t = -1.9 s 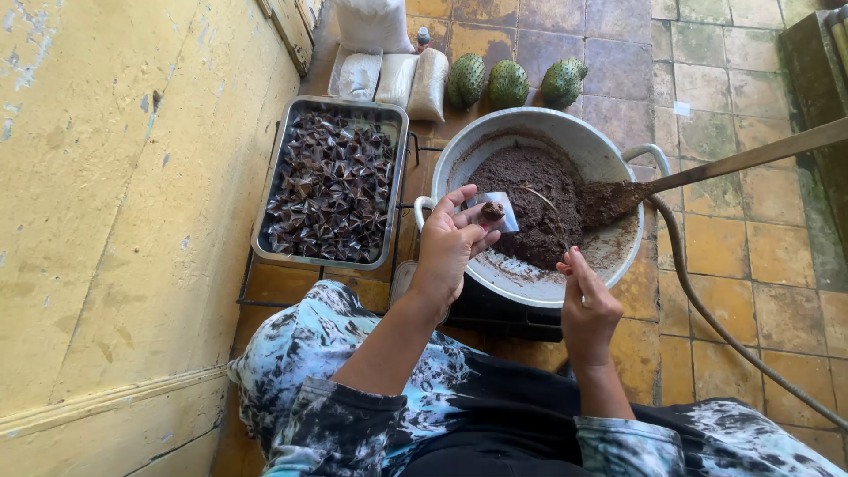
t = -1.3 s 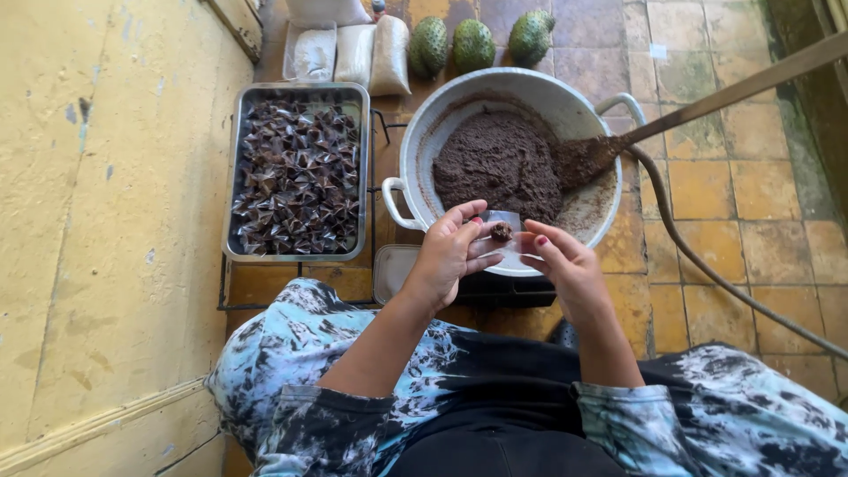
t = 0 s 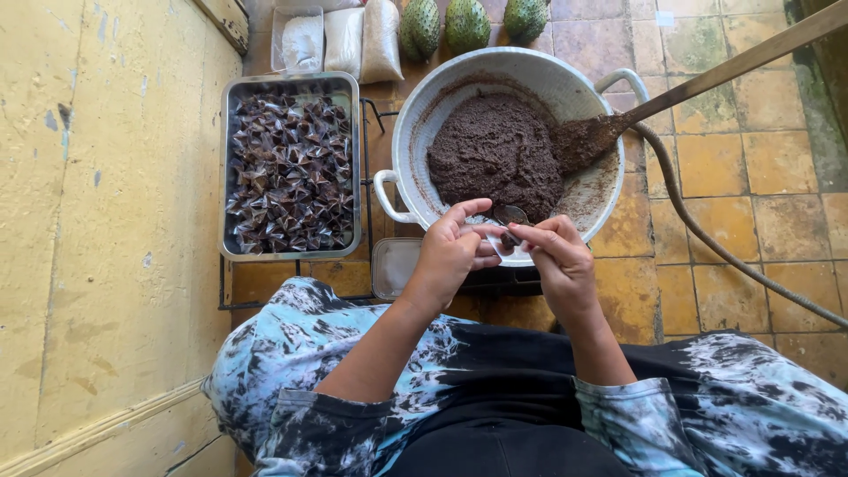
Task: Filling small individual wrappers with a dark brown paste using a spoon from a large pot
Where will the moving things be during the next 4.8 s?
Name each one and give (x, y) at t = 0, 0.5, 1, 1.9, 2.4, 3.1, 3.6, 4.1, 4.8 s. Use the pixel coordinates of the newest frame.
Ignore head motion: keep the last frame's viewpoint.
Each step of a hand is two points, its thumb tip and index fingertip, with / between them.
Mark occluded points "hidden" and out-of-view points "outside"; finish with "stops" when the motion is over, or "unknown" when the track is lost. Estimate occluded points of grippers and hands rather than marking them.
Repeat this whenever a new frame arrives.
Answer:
small clear plastic wrapper: (507, 241) (519, 247) (523, 245) (530, 263) (526, 253) (530, 252) (534, 265) (532, 261) (514, 240)
left hand: (478, 240)/(489, 202) (524, 265)/(530, 230) (520, 247)/(523, 222) (524, 259)/(528, 227) (520, 256)/(519, 229) (519, 252)/(524, 237) (525, 258)/(534, 249) (526, 259)/(533, 244) (497, 230)/(513, 224)
right hand: (530, 244)/(512, 223) (543, 257)/(544, 227) (532, 250)/(542, 245) (578, 249)/(575, 237) (534, 260)/(542, 252) (553, 259)/(557, 222) (557, 262)/(514, 221) (554, 255)/(519, 215) (514, 249)/(529, 238)

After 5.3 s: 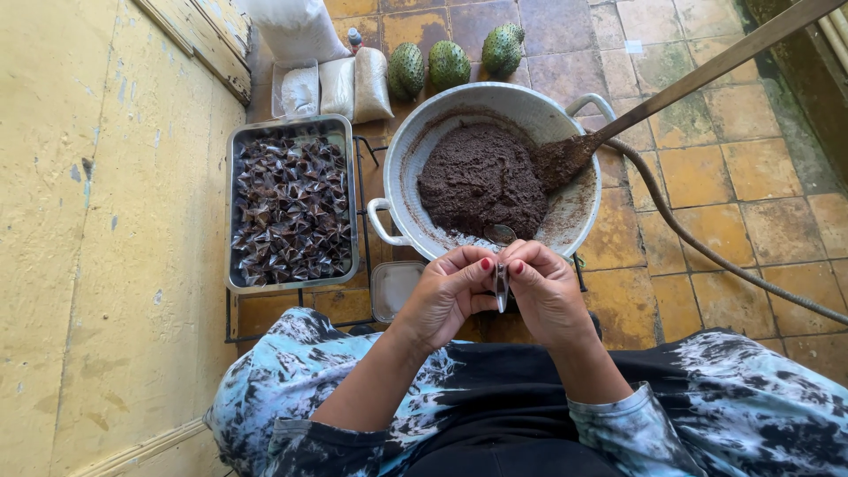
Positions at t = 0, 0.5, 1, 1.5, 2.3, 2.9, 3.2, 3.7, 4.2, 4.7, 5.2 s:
small clear plastic wrapper: (501, 281) (512, 282) (507, 276) (495, 256) (507, 266) stops
left hand: (488, 261)/(497, 258) (495, 263)/(498, 263) (494, 259)/(496, 260) (482, 247)/(485, 241) (495, 260)/(498, 250) (497, 264)/(499, 254) (501, 264)/(503, 253) (490, 263)/(495, 252) (505, 275)/(506, 259) stops
right hand: (511, 261)/(509, 268) (521, 256)/(516, 267) (520, 254)/(516, 264) (506, 271)/(504, 243) (521, 269)/(517, 253) (523, 266)/(519, 253) (527, 261)/(522, 252) (531, 260)/(519, 253) (521, 269)/(516, 265) stops

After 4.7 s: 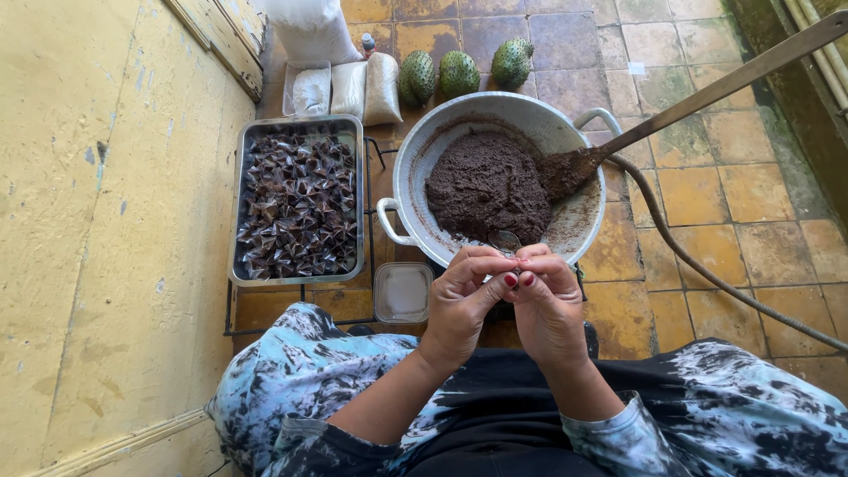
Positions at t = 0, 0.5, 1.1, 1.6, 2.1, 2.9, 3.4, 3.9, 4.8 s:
small clear plastic wrapper: (517, 274) (516, 273) (465, 247) (290, 212) hidden hidden hidden hidden hidden
left hand: (513, 275)/(513, 260) (511, 272)/(508, 259) (447, 240)/(456, 234) (274, 210)/(274, 211) (396, 292)/(394, 285) (411, 294)/(403, 286) (392, 278)/(388, 273) (394, 276)/(391, 283) (387, 294)/(378, 277)
right hand: (526, 272)/(521, 267) (527, 269)/(523, 264) (522, 257)/(509, 242) (529, 259)/(514, 246) (535, 252)/(533, 246) (562, 246)/(560, 236) (552, 250)/(552, 239) (546, 252)/(546, 240) (519, 265)/(516, 256)

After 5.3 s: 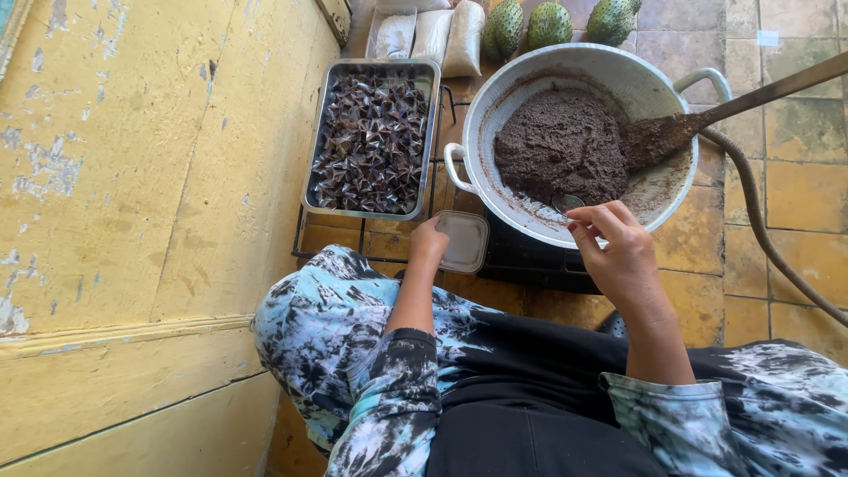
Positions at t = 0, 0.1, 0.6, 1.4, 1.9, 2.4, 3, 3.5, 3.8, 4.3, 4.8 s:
metal spoon: (570, 204) (570, 204) (570, 204) (592, 186) (537, 125) (518, 118) (524, 128) (526, 143) (524, 147) (511, 150) (503, 139)
small clear plastic wrapper: hidden hidden (426, 198) (439, 148) (444, 146) (455, 142) (462, 141) (465, 140) (465, 143) (465, 144) (477, 145)
left hand: (437, 242)/(436, 221) (438, 240)/(436, 218) (419, 203)/(426, 174) (429, 140)/(440, 127) (431, 145)/(440, 123) (444, 137)/(457, 122) (451, 137)/(464, 121) (453, 137)/(467, 121) (450, 142)/(466, 122) (449, 142)/(468, 121) (454, 149)/(474, 131)
right hand: (572, 227)/(568, 215) (573, 224)/(569, 213) (601, 237)/(603, 227) (612, 239)/(636, 236) (571, 202)/(568, 197) (554, 214)/(552, 207) (577, 213)/(574, 206) (573, 217)/(571, 210) (579, 215)/(575, 212) (569, 219)/(567, 210) (574, 210)/(569, 207)

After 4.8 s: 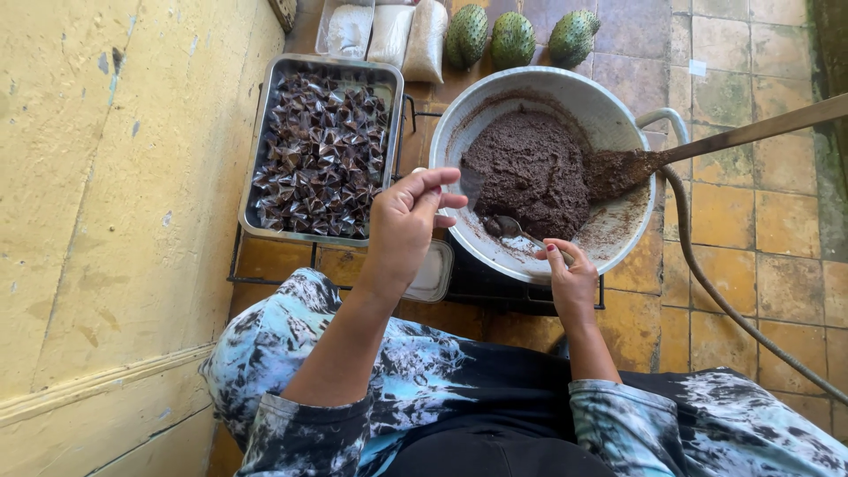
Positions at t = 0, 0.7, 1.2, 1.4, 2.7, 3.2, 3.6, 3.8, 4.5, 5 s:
metal spoon: (529, 237) (591, 204) (558, 194) (547, 196) (567, 199) (562, 209) (568, 207) (590, 195) hidden hidden
small clear plastic wrapper: (460, 188) (489, 198) (502, 190) (503, 186) (501, 185) (509, 200) (508, 192) (508, 191) (531, 244) (537, 253)
left hand: (434, 190)/(457, 172) (476, 213)/(486, 180) (503, 209)/(494, 166) (500, 206)/(492, 165) (494, 203)/(487, 161) (504, 213)/(503, 173) (498, 210)/(492, 164) (493, 210)/(482, 161) (515, 230)/(521, 225) (522, 237)/(523, 234)
right hand: (547, 247)/(542, 242) (635, 243)/(624, 226) (602, 258)/(599, 238) (580, 263)/(582, 240) (602, 261)/(605, 240) (602, 261)/(603, 244) (612, 259)/(611, 241) (624, 249)/(623, 232) (543, 260)/(546, 234) (562, 260)/(553, 233)

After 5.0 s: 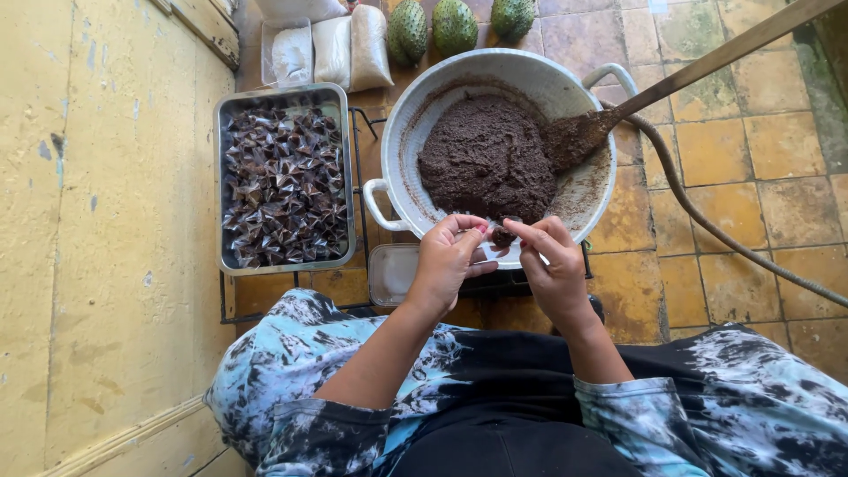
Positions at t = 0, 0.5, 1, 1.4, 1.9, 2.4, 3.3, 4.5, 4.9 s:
small clear plastic wrapper: (500, 240) (513, 243) (511, 244) (519, 246) (539, 296) (537, 271) (525, 267) (520, 256) (507, 267)
left hand: (482, 227)/(484, 223) (506, 266)/(516, 225) (514, 252)/(516, 225) (511, 252)/(515, 235) (532, 290)/(535, 280) (523, 282)/(529, 256) (516, 269)/(521, 250) (511, 256)/(507, 234) (500, 249)/(510, 232)
right hand: (524, 242)/(508, 218) (542, 254)/(530, 220) (526, 262)/(536, 253) (531, 255)/(537, 251) (550, 278)/(549, 274) (544, 260)/(537, 246) (549, 261)/(516, 237) (528, 265)/(534, 244) (529, 255)/(525, 254)

